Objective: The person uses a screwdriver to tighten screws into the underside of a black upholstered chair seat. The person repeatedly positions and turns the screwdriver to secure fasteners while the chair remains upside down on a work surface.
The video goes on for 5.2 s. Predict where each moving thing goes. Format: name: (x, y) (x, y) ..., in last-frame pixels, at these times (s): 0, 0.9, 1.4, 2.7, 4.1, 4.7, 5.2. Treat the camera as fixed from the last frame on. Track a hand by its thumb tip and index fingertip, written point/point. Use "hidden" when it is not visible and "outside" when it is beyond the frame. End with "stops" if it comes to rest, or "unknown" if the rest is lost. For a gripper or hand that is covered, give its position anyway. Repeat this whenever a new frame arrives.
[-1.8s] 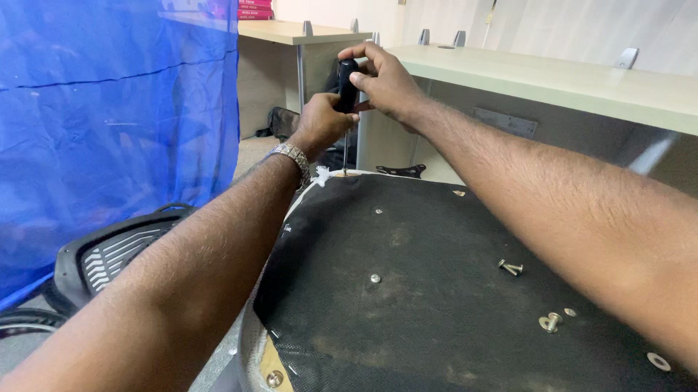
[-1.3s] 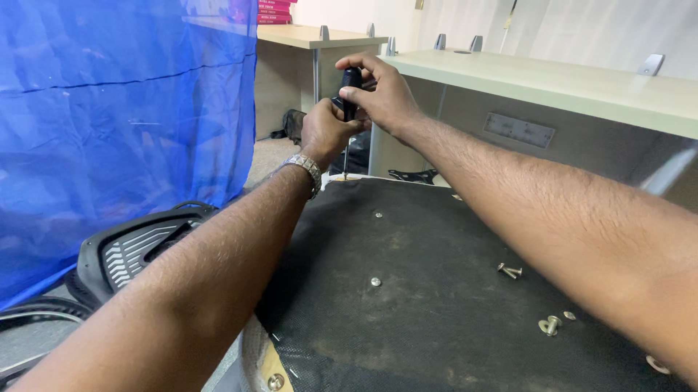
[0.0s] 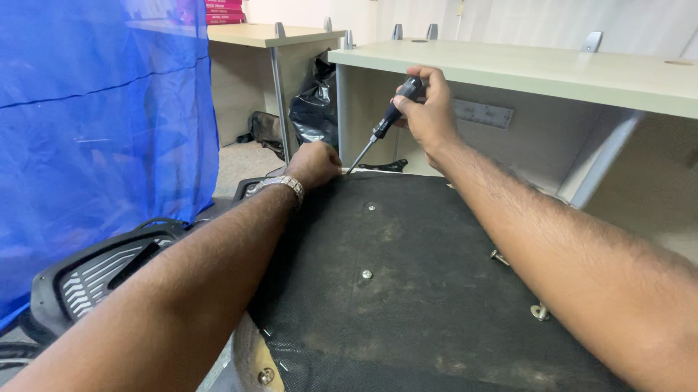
black-handled screwdriver: (385, 123) (414, 143) (390, 116) (345, 109) (495, 87) (621, 80) (603, 87)
silver screw: (342, 171) hidden hidden hidden (428, 169) (482, 232) (481, 237)
left hand: (338, 168)/(338, 163) (343, 160)/(337, 158) (335, 148)/(336, 151) (350, 145)/(340, 147) (423, 159)/(431, 163) (506, 229)/(509, 232) (539, 262)/(526, 250)
right hand: (397, 102)/(408, 74) (432, 115)/(442, 105) (400, 89)/(411, 73) (329, 111)/(339, 110) (507, 29)/(498, 42) outside/(656, 28) (636, 2)/(613, 28)

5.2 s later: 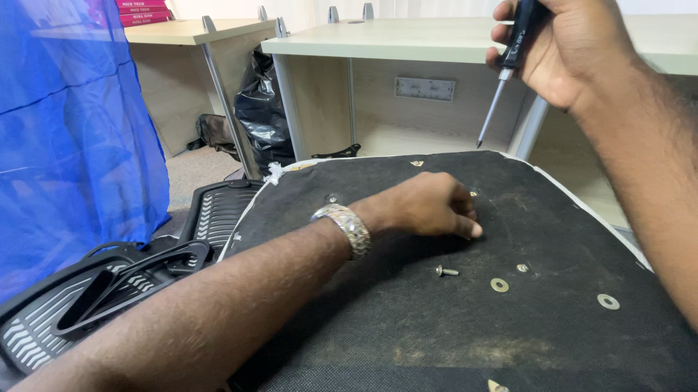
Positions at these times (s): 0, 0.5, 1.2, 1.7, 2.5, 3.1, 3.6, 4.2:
black-handled screwdriver: (510, 59) (481, 64) (294, 85) (287, 96) stops
left hand: (474, 232)/(465, 222) (410, 150)/(407, 155) (289, 149)/(290, 144) (296, 159)/(297, 151) stops
right hand: outside/(513, 2) (474, 3)/(482, 2) (291, 53)/(297, 31) (279, 67)/(287, 44) (282, 69)/(292, 47) (285, 68)/(281, 40) (284, 69)/(284, 45) (282, 69)/(274, 42)

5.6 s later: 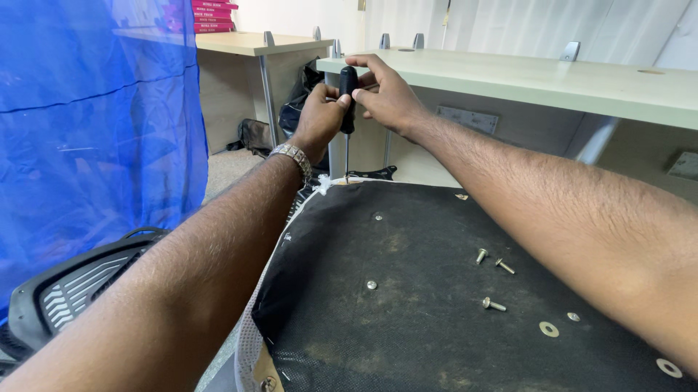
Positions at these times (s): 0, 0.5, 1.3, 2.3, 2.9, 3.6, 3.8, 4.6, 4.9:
left hand: (347, 95)/(344, 97) (343, 98)/(350, 102) (360, 114)/(339, 99) (347, 103)/(348, 109) (347, 106)/(364, 120) (370, 120)/(348, 98) (364, 118)/(342, 102) (346, 114)/(355, 116) (348, 119)/(346, 113)
right hand: (356, 93)/(348, 61) (352, 89)/(347, 66) (337, 93)/(345, 67) (350, 97)/(346, 65) (357, 93)/(343, 67) (344, 98)/(348, 71) (346, 97)/(351, 64) (359, 98)/(350, 62) (355, 99)/(354, 77)

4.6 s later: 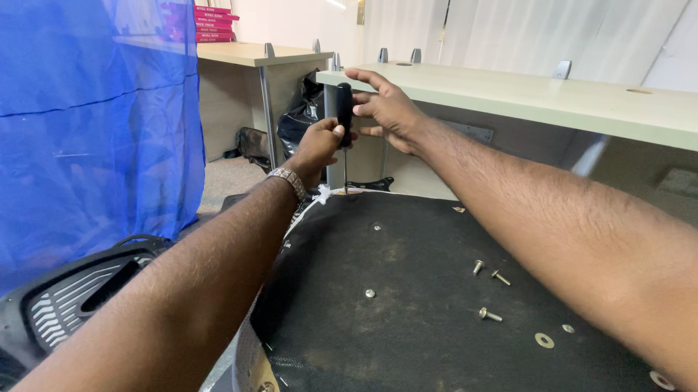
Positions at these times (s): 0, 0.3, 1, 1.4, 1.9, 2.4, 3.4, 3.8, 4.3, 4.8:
black-handled screwdriver: (345, 133) (348, 134) (342, 129) (347, 130) (357, 128) (361, 139) (363, 135) (358, 125) (340, 134) (335, 137)
left hand: (343, 126)/(352, 128) (345, 130)/(342, 125) (357, 130)/(357, 125) (357, 133)/(349, 117) (366, 117)/(335, 73) (373, 116)/(356, 103) (364, 123)/(354, 111) (379, 118)/(357, 92) (344, 108)/(334, 100) (336, 109)/(348, 112)
right hand: (355, 111)/(347, 76) (352, 112)/(351, 90) (355, 107)/(349, 79) (351, 109)/(344, 85) (354, 110)/(365, 88) (371, 109)/(381, 87) (365, 108)/(372, 86) (351, 109)/(374, 89) (357, 130)/(365, 138) (349, 101)/(335, 83)

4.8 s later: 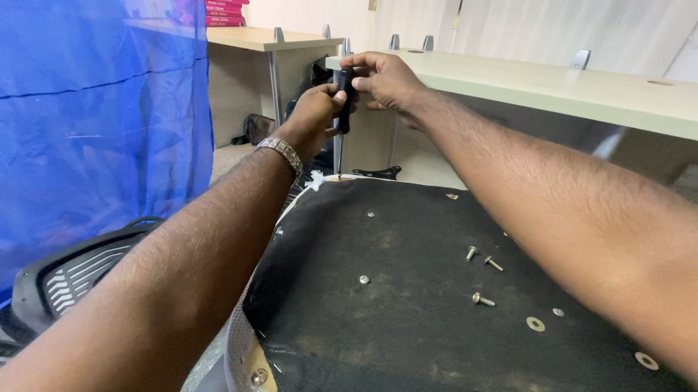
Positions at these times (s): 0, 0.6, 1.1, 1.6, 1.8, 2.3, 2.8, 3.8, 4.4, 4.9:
black-handled screwdriver: (342, 120) (341, 109) (334, 123) (333, 125) (331, 123) (347, 120) (353, 106) (358, 124) (365, 121) (358, 107)
left hand: (344, 91)/(356, 94) (350, 108)/(334, 84) (338, 97)/(337, 96) (330, 99)/(344, 103) (326, 97)/(341, 104) (339, 107)/(323, 98) (366, 92)/(341, 77) (351, 93)/(357, 91) (353, 107)/(344, 97) (365, 95)/(352, 69)
right hand: (357, 83)/(343, 64) (342, 86)/(367, 80) (336, 90)/(348, 88) (338, 91)/(328, 62) (339, 91)/(325, 70) (348, 88)/(353, 69) (350, 76)/(362, 71) (368, 93)/(357, 72) (369, 91)/(377, 69) (352, 87)/(375, 66)

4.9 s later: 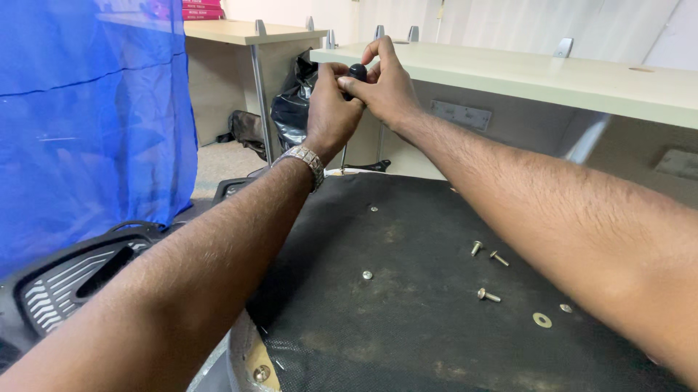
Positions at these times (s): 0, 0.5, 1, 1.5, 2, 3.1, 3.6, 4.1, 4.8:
black-handled screwdriver: (351, 103) (335, 85) (336, 93) (341, 114) (356, 108) (351, 97) (338, 110) (314, 95) (301, 99)
left hand: (358, 91)/(344, 65) (337, 85)/(327, 75) (335, 82)/(336, 80) (330, 83)/(323, 67) (363, 105)/(344, 78) (347, 90)/(340, 78) (338, 101)/(322, 77) (318, 95)/(296, 73) (301, 93)/(292, 84)
right hand: (344, 84)/(367, 62) (336, 86)/(348, 59) (336, 84)/(334, 52) (339, 81)/(341, 61) (340, 85)/(365, 67) (356, 81)/(358, 53) (336, 79)/(346, 60) (304, 87)/(325, 66) (312, 83)/(314, 50)

